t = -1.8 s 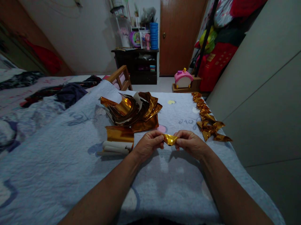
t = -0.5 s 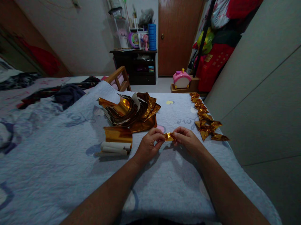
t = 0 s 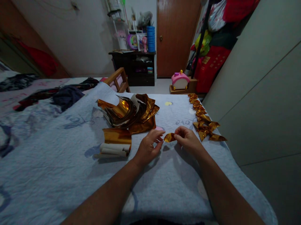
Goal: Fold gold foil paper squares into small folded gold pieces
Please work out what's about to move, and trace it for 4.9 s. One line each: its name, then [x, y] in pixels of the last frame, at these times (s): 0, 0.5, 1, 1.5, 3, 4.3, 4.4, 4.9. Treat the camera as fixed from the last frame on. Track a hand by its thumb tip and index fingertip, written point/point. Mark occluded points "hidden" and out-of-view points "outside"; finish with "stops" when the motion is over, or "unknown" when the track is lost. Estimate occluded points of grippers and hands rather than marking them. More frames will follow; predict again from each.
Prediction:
small folded gold foil ingot: [170, 137] [196, 123] [204, 123] stops
gold foil square with white back: hidden hidden hidden hidden [121, 133] [119, 134] [116, 133] [104, 123]
left hand: [163, 142]/[167, 135] [163, 143]/[164, 130] [163, 144]/[164, 131] [163, 144]/[168, 142] [130, 137]/[127, 130] [121, 141]/[118, 133] [117, 141]/[118, 138] [112, 134]/[113, 136]
right hand: [173, 135]/[175, 136] [204, 123]/[204, 122] [217, 123]/[219, 120] [172, 134]/[170, 132] [166, 140]/[164, 139] stops

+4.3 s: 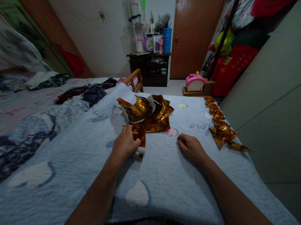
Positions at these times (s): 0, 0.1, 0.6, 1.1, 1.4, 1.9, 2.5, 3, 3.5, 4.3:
gold foil square with white back: [135, 131] [132, 130] [125, 120] [173, 134] [175, 136] [175, 139] [178, 147] [178, 147] [177, 143] [178, 146]
left hand: [136, 137]/[135, 130] [134, 137]/[134, 135] [131, 131]/[132, 132] [170, 136]/[168, 134] [176, 132]/[173, 125] unknown
right hand: [180, 142]/[177, 142] [180, 142]/[177, 142] [180, 142]/[177, 142] [184, 136]/[177, 133] [181, 139]/[179, 134] [186, 147]/[179, 141] [185, 148]/[180, 143] [186, 152]/[178, 151] [185, 146]/[179, 149] [181, 142]/[181, 146]

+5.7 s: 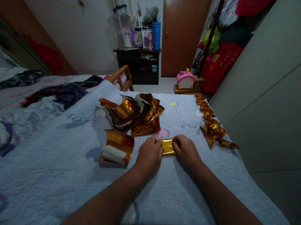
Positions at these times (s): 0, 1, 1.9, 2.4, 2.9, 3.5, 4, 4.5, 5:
left hand: [162, 148]/[162, 145] [165, 155]/[169, 147] [163, 155]/[168, 145] [163, 155]/[168, 145] [163, 155]/[169, 145] [164, 153]/[169, 144] [164, 154]/[168, 144] [167, 151]/[170, 146] [165, 151]/[169, 145]
right hand: [175, 143]/[172, 144] [176, 142]/[173, 143] [176, 141]/[173, 142] [176, 141]/[173, 142] [176, 141]/[173, 142] [175, 140]/[172, 142] [169, 145]/[166, 146] stops

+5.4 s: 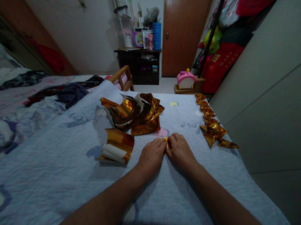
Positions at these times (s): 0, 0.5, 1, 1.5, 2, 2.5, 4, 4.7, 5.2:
gold foil square with white back: [166, 144] [166, 144] [166, 144] [166, 144] [166, 145] [167, 146] [167, 141] [164, 138] [164, 138]
left hand: [165, 149]/[169, 143] [163, 149]/[167, 144] [162, 155]/[163, 157] [160, 168]/[164, 155] [157, 166]/[161, 155] [157, 165]/[160, 155] [167, 147]/[168, 148] [169, 144]/[169, 138] [169, 145]/[169, 142]
right hand: [167, 146]/[167, 144] [167, 148]/[166, 144] [169, 147]/[166, 145] [164, 150]/[166, 143] [169, 150]/[167, 132] [180, 151]/[175, 132] [184, 132]/[185, 130] [165, 152]/[166, 143] [169, 148]/[166, 145]

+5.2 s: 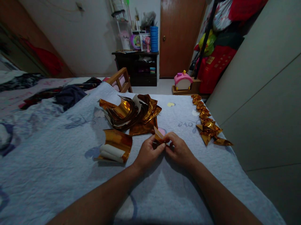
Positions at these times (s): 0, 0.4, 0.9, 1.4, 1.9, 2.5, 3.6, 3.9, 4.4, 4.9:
gold foil square with white back: [161, 137] [163, 136] [164, 142] stops
left hand: [166, 144]/[166, 141] [162, 145]/[158, 128] [163, 150]/[166, 145] [163, 150]/[165, 151] [162, 148]/[161, 151] [159, 146]/[160, 149] stops
right hand: [166, 147]/[163, 144] [174, 142]/[169, 142] [171, 146]/[163, 145] [170, 147]/[166, 150] [172, 145]/[170, 150] [172, 142]/[172, 146] stops

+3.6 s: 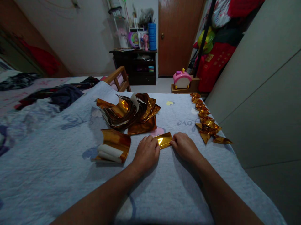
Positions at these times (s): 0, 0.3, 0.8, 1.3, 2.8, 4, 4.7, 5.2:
left hand: [158, 145]/[158, 147] [158, 146]/[157, 147] [157, 146]/[157, 148] [158, 146]/[157, 147] [161, 148]/[168, 146] [162, 149]/[166, 147] [158, 147]/[159, 141] [157, 148]/[162, 139]
right hand: [171, 141]/[173, 143] [171, 141]/[173, 143] [172, 141]/[173, 143] [172, 141]/[173, 143] [172, 140]/[173, 143] [167, 141]/[165, 144] [162, 144]/[164, 142] [165, 144]/[165, 136]

